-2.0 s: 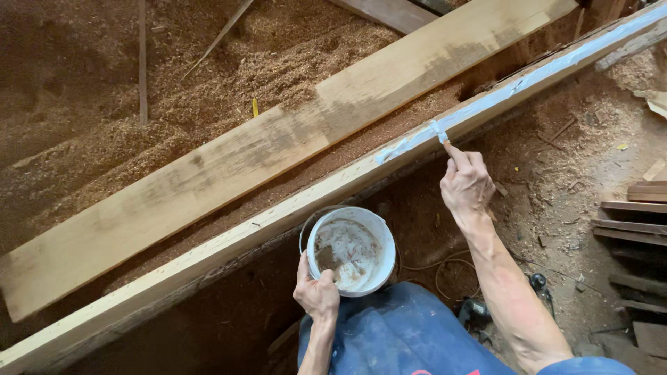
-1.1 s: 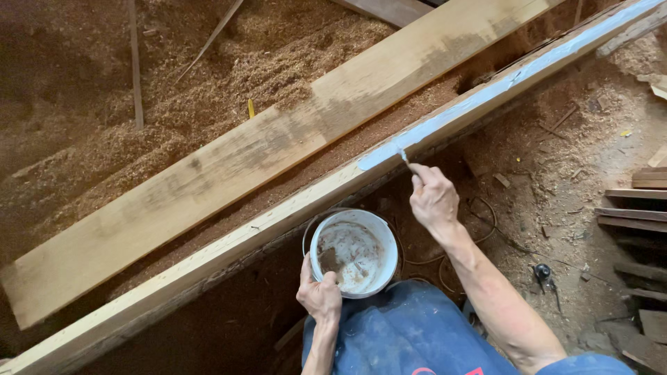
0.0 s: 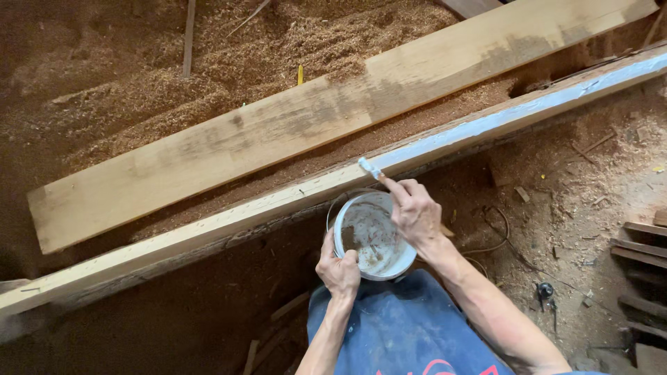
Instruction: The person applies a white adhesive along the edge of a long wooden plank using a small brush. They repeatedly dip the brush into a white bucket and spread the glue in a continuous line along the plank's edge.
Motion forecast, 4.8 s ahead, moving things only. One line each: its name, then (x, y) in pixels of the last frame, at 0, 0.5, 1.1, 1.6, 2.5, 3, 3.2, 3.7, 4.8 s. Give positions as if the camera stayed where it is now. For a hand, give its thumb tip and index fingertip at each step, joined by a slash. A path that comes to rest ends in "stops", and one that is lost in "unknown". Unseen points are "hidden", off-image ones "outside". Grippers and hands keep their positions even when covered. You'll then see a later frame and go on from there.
white plastic bucket: (373, 235) (374, 238) (375, 237) (390, 241) (392, 238) (378, 238) (367, 239) (360, 245) (347, 243)
small wooden-handled glue brush: (379, 176) (383, 173) (521, 124) (452, 150) (453, 129) (399, 137) (360, 161) (412, 221) (347, 192)
left hand: (349, 251)/(334, 225) (349, 253)/(334, 227) (351, 258)/(331, 235) (363, 261)/(343, 237) (363, 255)/(347, 228) (352, 256)/(334, 228) (342, 259)/(324, 233) (343, 264)/(323, 240) (325, 260)/(307, 238)
right hand: (393, 192)/(386, 179) (392, 190)/(387, 177) (528, 146)/(525, 131) (455, 175)/(455, 155) (475, 146)/(462, 136) (413, 132)/(403, 133) (371, 163)/(367, 157) (376, 224)/(380, 221) (369, 203)/(355, 188)

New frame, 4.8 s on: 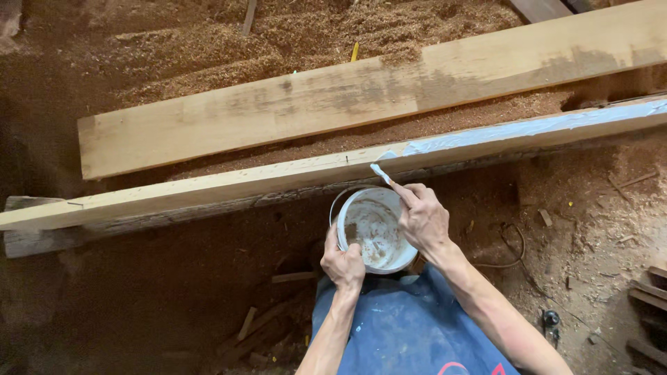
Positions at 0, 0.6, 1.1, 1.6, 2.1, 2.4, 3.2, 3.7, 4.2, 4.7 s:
white plastic bucket: (376, 230) (381, 229) (373, 233) (383, 229) (371, 233) (373, 233) (387, 229) (383, 233) (392, 232) (369, 233)
small wooden-handled glue brush: (388, 179) (449, 155) (370, 166) (450, 153) (366, 166) (363, 169) (460, 145) (381, 175) (501, 152) (377, 175)
left hand: (352, 243)/(337, 218) (353, 241)/(340, 216) (358, 242)/(343, 216) (355, 240)/(344, 215) (357, 240)/(342, 215) (358, 240)/(344, 214) (360, 240)/(349, 214) (364, 242)/(353, 216) (364, 245)/(352, 218) (356, 245)/(342, 220)
right hand: (407, 194)/(397, 177) (455, 178)/(449, 158) (385, 191)/(374, 168) (454, 176)/(451, 156) (383, 188)/(371, 162) (383, 188)/(370, 166) (458, 167)/(460, 147) (394, 199)/(385, 175) (498, 174)/(503, 153) (385, 196)/(382, 173)

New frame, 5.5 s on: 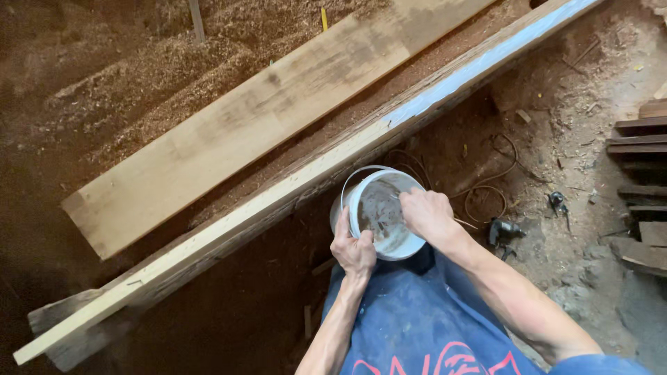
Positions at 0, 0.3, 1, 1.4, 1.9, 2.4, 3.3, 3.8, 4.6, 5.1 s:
white plastic bucket: (384, 215) (381, 226) (386, 263) (337, 244) (322, 247) (348, 227) (341, 230) (340, 228) stops
small wooden-handled glue brush: (402, 194) (420, 203) (415, 227) (394, 138) (400, 129) (402, 126) (400, 132) (372, 136) (361, 146) (340, 156)
left hand: (366, 230)/(347, 205) (365, 240)/(348, 213) (359, 280)/(341, 253) (309, 267)/(289, 239) (295, 265)/(281, 236) (322, 252)/(301, 229) (313, 249)/(294, 222) (315, 248)/(297, 222) (315, 246)/(297, 222) (311, 245)/(292, 221)
right hand: (411, 209)/(411, 204) (388, 208)/(389, 209) (431, 245)/(419, 233) (404, 148)/(403, 137) (411, 140)/(409, 129) (407, 145)/(404, 131) (407, 155)/(402, 136) (382, 153)/(378, 142) (373, 164)/(367, 149) (358, 165)/(350, 156)

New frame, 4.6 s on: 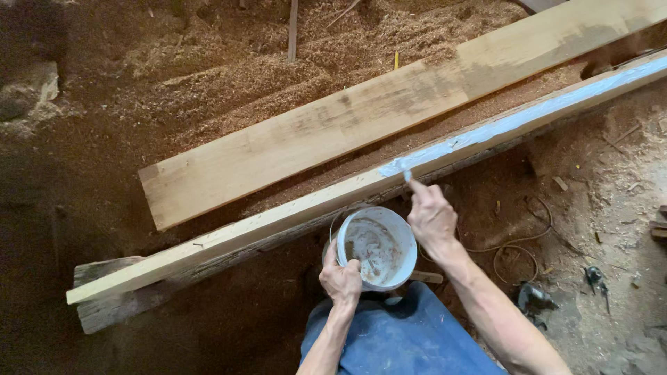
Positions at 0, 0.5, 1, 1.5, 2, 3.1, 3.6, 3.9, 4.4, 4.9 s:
white plastic bucket: (376, 248) (372, 245) (370, 247) (370, 245) (366, 250) (359, 248) (358, 244) (355, 245) (346, 254) (329, 266)
small wooden-handled glue brush: (407, 176) (390, 181) (379, 184) (448, 154) (383, 226) (366, 182) (380, 171) (416, 159) (359, 186) (378, 186)
left hand: (350, 261)/(336, 236) (347, 259)/(332, 234) (345, 261)/(330, 236) (344, 263)/(328, 238) (349, 268)/(330, 244) (335, 266)/(316, 242) (335, 268)/(314, 248) (335, 273)/(311, 255) (322, 276)/(305, 253) (302, 281)/(291, 252)
right hand: (417, 194)/(413, 181) (405, 191)/(398, 182) (399, 190)/(392, 181) (447, 177)/(446, 163) (391, 241)/(391, 235) (377, 190)/(371, 179) (387, 189)/(384, 175) (418, 174)/(415, 159) (369, 201)/(364, 189) (376, 205)/(377, 189)

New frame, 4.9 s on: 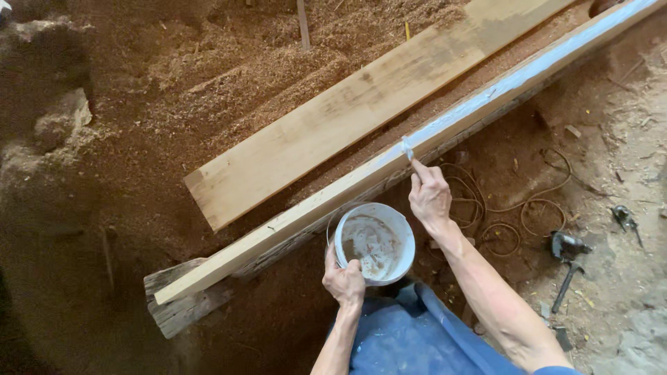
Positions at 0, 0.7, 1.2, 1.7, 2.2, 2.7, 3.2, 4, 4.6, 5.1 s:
white plastic bucket: (374, 244) (374, 240) (380, 237) (383, 236) (380, 235) (373, 241) (386, 248) (362, 242) (353, 253) (348, 250)
small wooden-handled glue brush: (411, 157) (356, 193) (467, 124) (397, 162) (390, 163) (394, 220) (411, 208) (355, 172) (350, 190) (330, 199)
left hand: (351, 262)/(335, 236) (361, 254)/(343, 231) (358, 257)/(339, 237) (360, 256)/(341, 236) (360, 254)/(341, 232) (357, 261)/(334, 242) (369, 266)/(348, 248) (346, 268)/(322, 250) (334, 275)/(313, 254) (336, 271)/(313, 253)
right hand: (412, 176)/(410, 160) (371, 204)/(362, 193) (472, 141)/(467, 128) (411, 174)/(404, 162) (401, 178)/(396, 168) (410, 226)/(403, 221) (390, 236)/(392, 236) (365, 188)/(357, 175) (360, 204)/(354, 190) (344, 213)/(330, 198)

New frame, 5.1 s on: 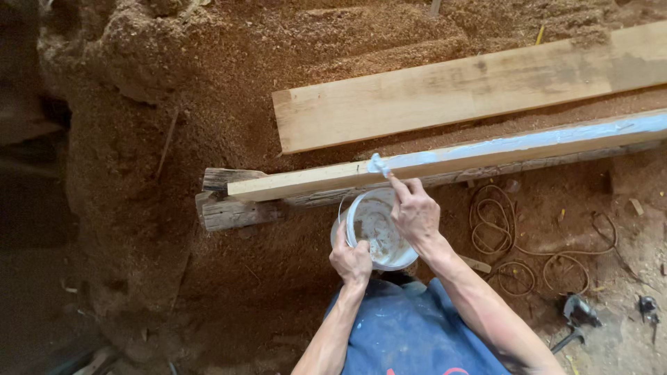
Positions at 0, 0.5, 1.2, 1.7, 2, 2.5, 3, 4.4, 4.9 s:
white plastic bucket: (379, 229) (380, 230) (385, 233) (380, 235) (387, 234) (391, 230) (400, 230) (394, 233) (376, 232)
small wooden-handled glue brush: (387, 173) (391, 171) (443, 166) (410, 173) (389, 158) (450, 160) (462, 153) (450, 162) (384, 178)
right hand: (394, 192)/(387, 172) (399, 191)/(394, 174) (446, 187)/(442, 170) (431, 184)/(416, 171) (396, 162)/(392, 160) (469, 165)/(453, 158) (465, 171)/(459, 160) (451, 183)/(450, 165) (388, 199)/(387, 181)

